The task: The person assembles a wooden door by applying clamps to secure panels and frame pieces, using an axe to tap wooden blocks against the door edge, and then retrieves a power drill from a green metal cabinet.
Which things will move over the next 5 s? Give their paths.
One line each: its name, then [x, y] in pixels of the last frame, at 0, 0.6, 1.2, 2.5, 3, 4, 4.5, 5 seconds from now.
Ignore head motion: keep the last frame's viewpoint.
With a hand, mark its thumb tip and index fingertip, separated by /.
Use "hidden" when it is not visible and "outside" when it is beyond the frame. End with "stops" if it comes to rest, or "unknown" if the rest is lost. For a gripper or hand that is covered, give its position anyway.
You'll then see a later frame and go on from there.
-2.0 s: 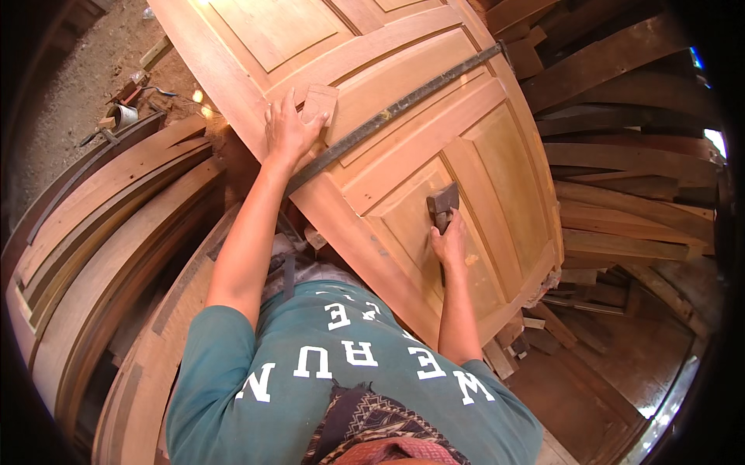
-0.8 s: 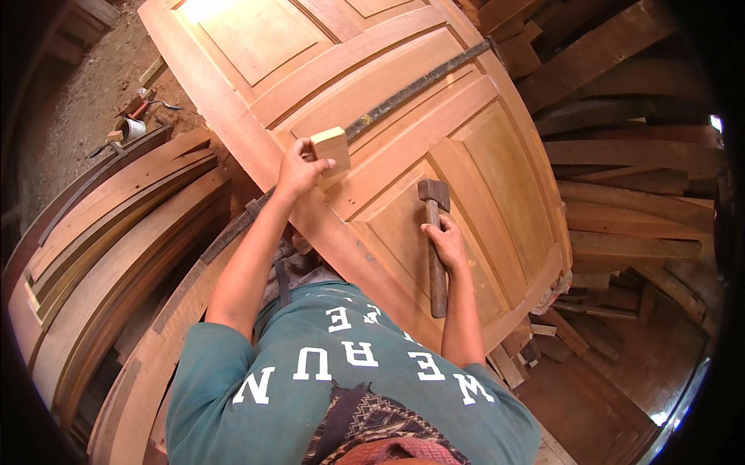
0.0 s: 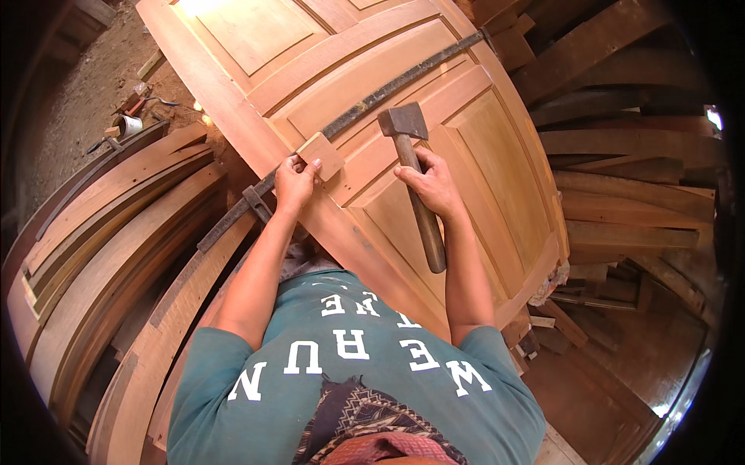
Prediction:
small wooden block: [321, 157] [323, 160] [327, 158] [336, 161] [338, 160] [339, 161] [334, 162] [324, 157]
axe with wooden handle: [413, 174] [407, 165] [376, 129] [358, 136] [358, 137] [361, 136] [360, 135] [342, 121]
left hand: [317, 160]/[311, 158] [320, 165]/[310, 160] [325, 164]/[310, 161] [333, 165]/[318, 168] [332, 164]/[325, 168] [334, 168]/[319, 169] [328, 166]/[322, 167] [323, 164]/[315, 163]
right hand: [398, 169]/[403, 165] [392, 165]/[396, 155] [361, 149]/[368, 134] [349, 141]/[344, 134] [349, 141]/[343, 133] [351, 141]/[344, 132] [347, 139]/[342, 136] [333, 131]/[335, 119]

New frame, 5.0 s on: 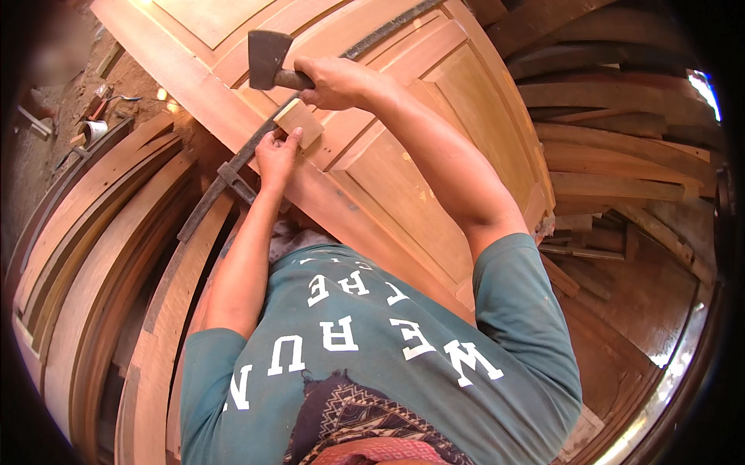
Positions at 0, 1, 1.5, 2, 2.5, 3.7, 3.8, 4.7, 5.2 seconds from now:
small wooden block: [299, 123] [301, 124] [300, 125] [284, 106] [259, 88] stops
axe with wooden handle: [317, 81] [307, 43] [307, 49] [404, 135] [412, 145] [415, 178] stops
left hand: [299, 130]/[291, 130] [304, 132]/[295, 134] [302, 133]/[292, 135] [282, 112]/[280, 121] [253, 87]/[245, 104] [181, 170]/[177, 160] [183, 169]/[178, 158] [248, 121]/[240, 103] [244, 227]/[238, 218]
right hand: [308, 92]/[309, 80] [299, 46]/[290, 41] [303, 56]/[296, 51] [391, 138]/[395, 126] [377, 165]/[374, 147] [323, 188]/[328, 170] [318, 189]/[327, 168] [505, 287]/[515, 292] [511, 277]/[519, 277]

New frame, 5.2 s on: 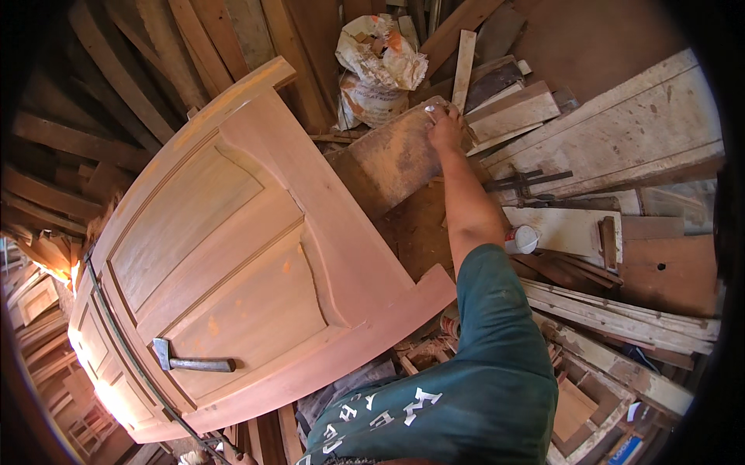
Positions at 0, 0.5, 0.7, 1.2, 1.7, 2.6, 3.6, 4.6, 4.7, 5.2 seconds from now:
left hand: [243, 442]/[240, 440] [256, 439]/[253, 437] [262, 442]/[255, 438] [262, 433]/[252, 427] [262, 434]/[254, 426] [275, 439]/[266, 432] [300, 450]/[296, 442] stops
right hand: [430, 124]/[434, 106] [430, 118]/[426, 102] [428, 120]/[424, 106] [431, 129]/[423, 116] [413, 152]/[399, 139] [402, 170]/[390, 154] [213, 410]/[210, 388] [219, 394]/[209, 382] [216, 402]/[209, 384] [220, 400]/[214, 385]

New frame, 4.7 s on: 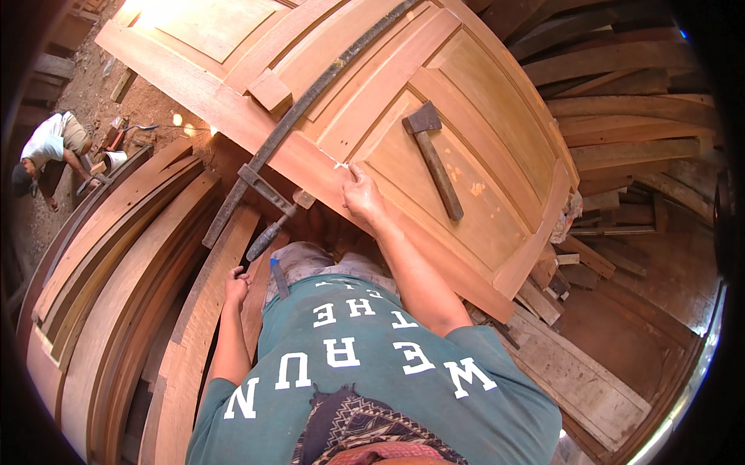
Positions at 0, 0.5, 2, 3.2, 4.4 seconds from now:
left hand: [242, 282]/[242, 267] [242, 286]/[242, 271] [244, 267]/[240, 256] [260, 244]/[262, 237] [343, 289]/[337, 281]
right hand: [348, 183]/[353, 162] [350, 187]/[351, 168] [327, 196]/[339, 169] [362, 210]/[357, 182] [545, 262]/[552, 258]

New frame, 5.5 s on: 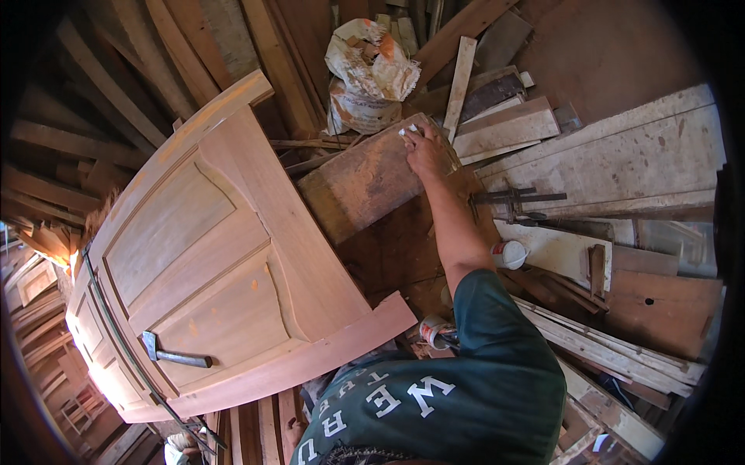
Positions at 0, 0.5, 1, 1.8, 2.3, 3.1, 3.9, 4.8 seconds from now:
left hand: [296, 418]/[290, 414] [299, 416]/[293, 412] [303, 416]/[292, 411] [276, 431]/[274, 423] [150, 349]/[137, 347] [155, 349]/[145, 345] stops
right hand: [409, 145]/[404, 132] [408, 146]/[400, 136] [394, 189]/[375, 168] [351, 197]/[328, 172] [125, 283]/[122, 260] [108, 256]/[110, 246] [116, 264]/[118, 238] [101, 258]/[101, 260]

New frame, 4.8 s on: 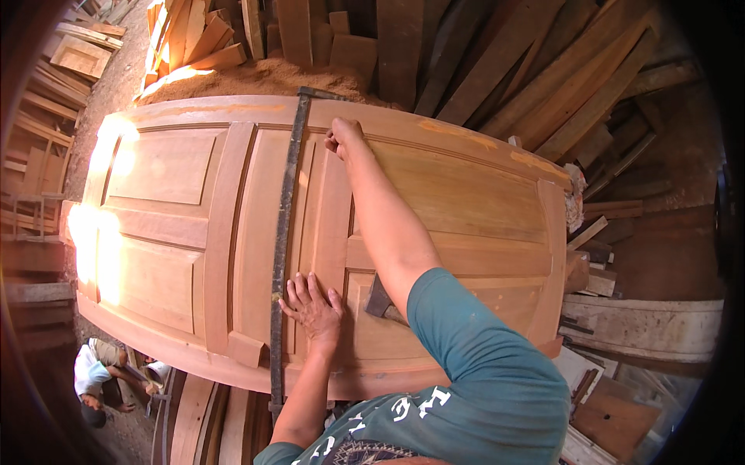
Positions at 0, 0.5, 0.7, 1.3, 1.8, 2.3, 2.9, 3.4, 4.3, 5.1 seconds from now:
axe with wooden handle: [385, 305] [385, 305] [385, 305] [385, 305] [399, 305] [410, 316] stops
left hand: [330, 293]/[309, 275] [330, 292]/[308, 275] [332, 290]/[309, 274] [339, 283]/[314, 268] [276, 410]/[254, 406] [292, 420]/[292, 419] [298, 431]/[301, 417] [228, 397]/[227, 389] [158, 224]/[145, 212] [157, 228]/[143, 216]
right hand: [333, 127]/[325, 128] [339, 148]/[344, 137] [338, 149]/[342, 136] [350, 176]/[349, 165] [399, 313]/[389, 298] [349, 379]/[339, 372] [320, 411]/[329, 404] [312, 415]/[311, 408] [257, 205]/[262, 179] [261, 133]/[274, 126]

